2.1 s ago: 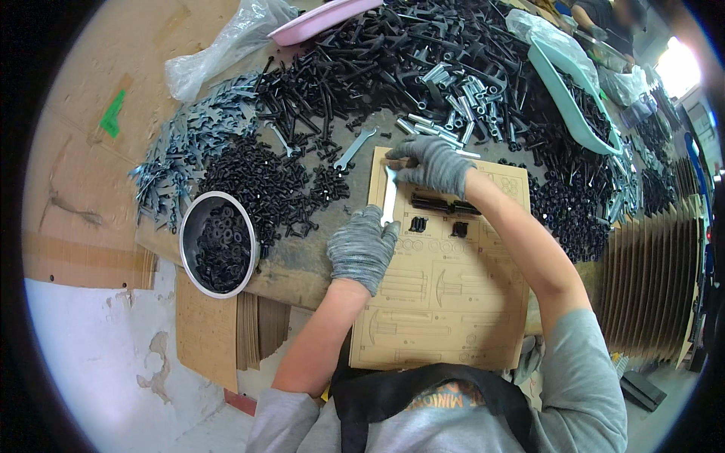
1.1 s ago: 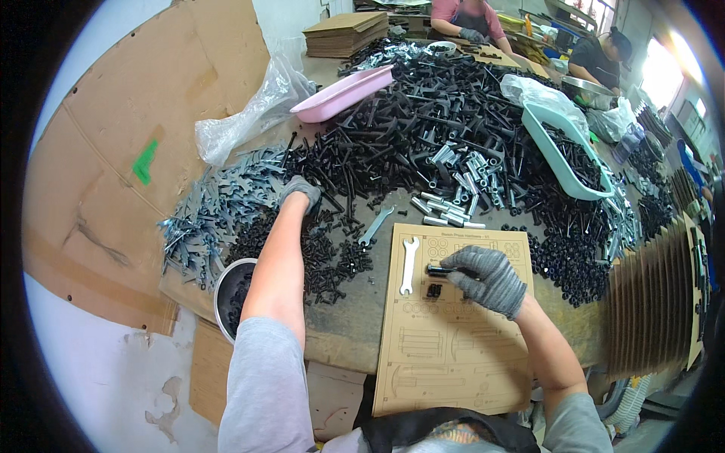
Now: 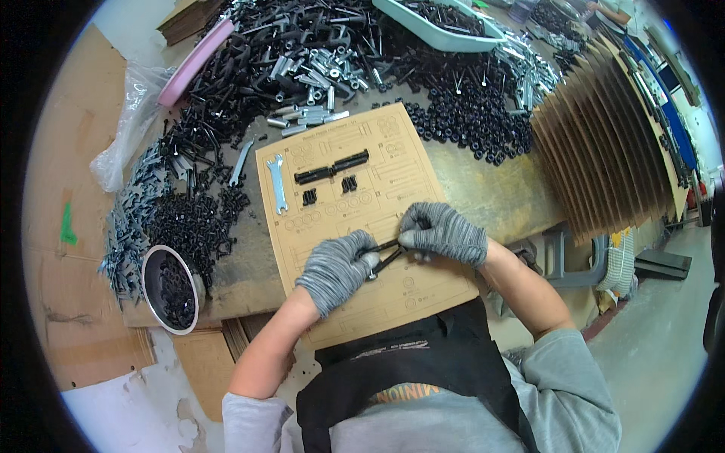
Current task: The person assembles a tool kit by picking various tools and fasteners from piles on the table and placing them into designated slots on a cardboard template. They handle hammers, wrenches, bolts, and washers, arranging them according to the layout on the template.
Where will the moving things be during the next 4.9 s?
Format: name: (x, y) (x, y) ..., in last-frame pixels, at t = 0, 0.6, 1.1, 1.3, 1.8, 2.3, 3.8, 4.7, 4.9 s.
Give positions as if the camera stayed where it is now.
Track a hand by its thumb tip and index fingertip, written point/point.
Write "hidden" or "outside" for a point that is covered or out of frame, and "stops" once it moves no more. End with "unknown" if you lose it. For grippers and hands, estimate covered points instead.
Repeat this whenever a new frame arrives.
black bolt: (385, 245) (402, 176) (403, 167) (404, 166) (392, 168) stops
black bolt: (389, 260) (376, 165) (398, 173) stops
black bolt: hidden (388, 264) (388, 264) (388, 264) (395, 249) (409, 191) stops
black bolt: hidden (353, 261) (353, 261) (353, 261) (353, 261) (353, 261) (366, 326) (363, 320) (362, 321)
left hand: (374, 258)/(368, 250) (370, 177)/(368, 163) (391, 180)/(386, 166) (389, 180)/(385, 167) (356, 205)/(357, 196) (388, 202)/(381, 193) (326, 330)/(326, 319) (345, 332)/(335, 315) (320, 309)/(312, 292)
right hand: (402, 237)/(406, 234) (425, 175)/(431, 169) (416, 175)/(422, 166) (414, 173)/(420, 164) (419, 242)/(415, 233) (431, 194)/(433, 179) (376, 326)/(369, 311) (392, 317)/(389, 300) (397, 286)/(394, 265)

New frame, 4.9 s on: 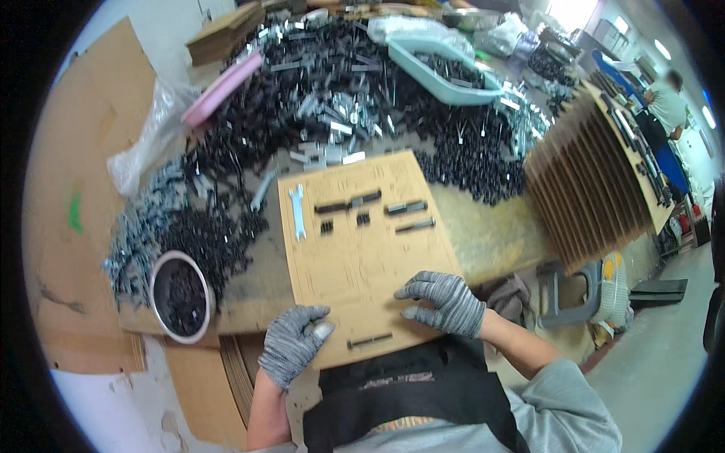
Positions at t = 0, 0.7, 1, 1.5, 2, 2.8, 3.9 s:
short silver sleeve: hidden (354, 158) (396, 243) (392, 251) stops
left hand: (330, 327)/(323, 311) (289, 262)/(286, 256) (289, 259)/(286, 253) (287, 262)/(283, 257) (288, 263)/(287, 258) (290, 262)/(289, 257) (330, 324)/(329, 318)
right hand: (404, 307)/(402, 289) (371, 155)/(371, 151) (406, 241)/(409, 234) (396, 222)/(397, 206) (382, 118)/(393, 115) (352, 139)/(365, 133) (410, 270)/(419, 272)

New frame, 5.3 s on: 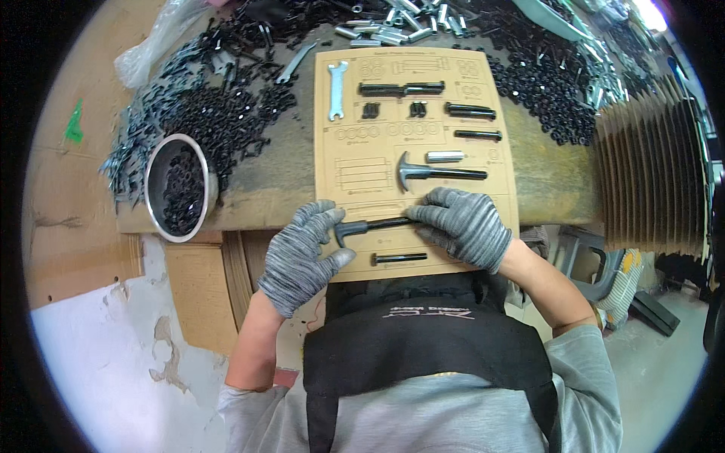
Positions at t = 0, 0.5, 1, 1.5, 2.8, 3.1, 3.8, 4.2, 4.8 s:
long black bolt: hidden hidden hidden hidden (555, 5) (481, 42) (464, 200) stops
long silver sleeve: hidden hidden hidden hidden hidden (516, 64) (495, 201) (365, 213) (378, 208)
left hand: (343, 250)/(340, 215) (337, 246)/(327, 216) (292, 177)/(288, 187) (285, 182)/(283, 193) (286, 186)/(284, 193) (313, 150)/(319, 142) (306, 189)/(309, 178) (308, 190)/(310, 181) (394, 181)/(394, 159)
right hand: (422, 231)/(414, 212) (428, 218)/(426, 196) (579, 76)/(579, 74) (571, 93)/(567, 90) (562, 13)/(570, 12) (498, 80)/(503, 83) (476, 212)/(478, 189) (390, 222)/(375, 208) (481, 179)/(480, 168)

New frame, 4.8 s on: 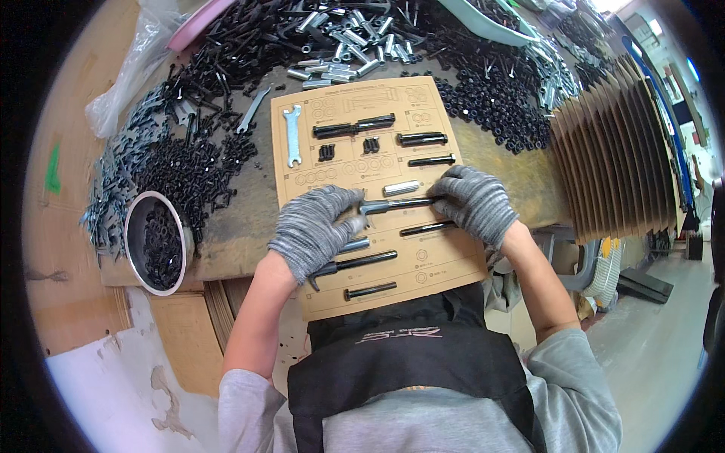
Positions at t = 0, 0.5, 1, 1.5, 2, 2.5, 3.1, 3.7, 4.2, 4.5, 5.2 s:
black washer: hidden hidden hidden hidden hidden (353, 167) (368, 172) stops
left hand: (357, 218)/(355, 197) (396, 236)/(391, 222) (408, 242)/(397, 235) (218, 201)/(211, 188) (163, 227)/(163, 224) (341, 167)/(341, 163) (344, 165)/(345, 158) (333, 138)/(332, 131) (274, 114)/(270, 103) (154, 244)/(150, 235) (161, 240)/(161, 235)
right hand: (441, 203)/(439, 193) (461, 228)/(459, 212) (460, 233)/(459, 216) (466, 157)/(466, 155) (393, 170)/(392, 167) (408, 159)/(411, 155) (387, 184)/(383, 169) (380, 182)/(376, 165) (405, 138)/(402, 123) (416, 157)/(413, 148) (357, 177)/(363, 169)

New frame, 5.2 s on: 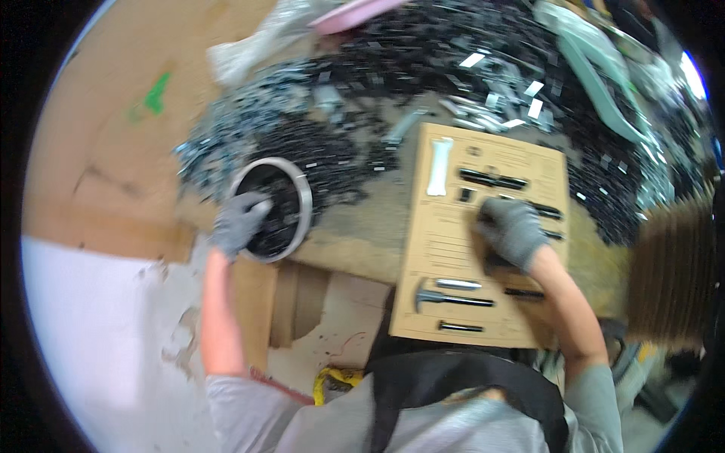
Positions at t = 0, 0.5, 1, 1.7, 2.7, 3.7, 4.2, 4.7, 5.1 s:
left hand: (266, 207)/(266, 201) (262, 207)/(258, 202) (263, 180)/(258, 177) (455, 151)/(457, 142) (460, 155)/(456, 147) (467, 231)/(473, 215) (487, 237)/(491, 219) (487, 234)/(491, 218) (450, 222)/(455, 208)
right hand: (480, 223)/(486, 218) (497, 217)/(499, 211) (524, 184)/(523, 177) (487, 160)/(486, 148) (471, 154)/(472, 151) (490, 240)/(490, 219) (520, 241)/(521, 223) (512, 243)/(512, 221) (499, 242)/(497, 222)

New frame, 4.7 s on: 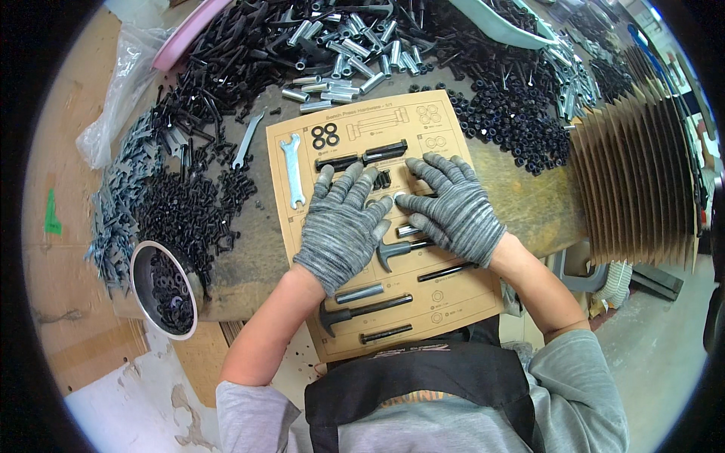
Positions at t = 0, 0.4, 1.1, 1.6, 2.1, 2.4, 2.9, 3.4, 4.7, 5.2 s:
black washer: hidden (372, 206) (393, 207) (393, 207) (393, 207) (393, 207) (393, 207) (393, 207) hidden hidden
black nuts: hidden hidden hidden hidden hidden hidden hidden (510, 176) (322, 224) (311, 230)
left hand: (380, 221)/(381, 200) (331, 226)/(332, 208) (363, 227)/(366, 204) (512, 168)/(511, 144) (508, 165)/(507, 145) (502, 173)/(500, 157) (500, 160)/(501, 150) (503, 175)/(506, 166) (325, 233)/(317, 217) (314, 238)/(307, 220)
right hand: (413, 220)/(406, 195) (394, 228)/(387, 203) (469, 201)/(466, 174) (521, 175)/(529, 171) (515, 169)/(523, 162) (517, 180)/(519, 173) (520, 184)/(523, 176) (518, 186)/(522, 177) (347, 222)/(347, 210) (349, 219)/(345, 211)

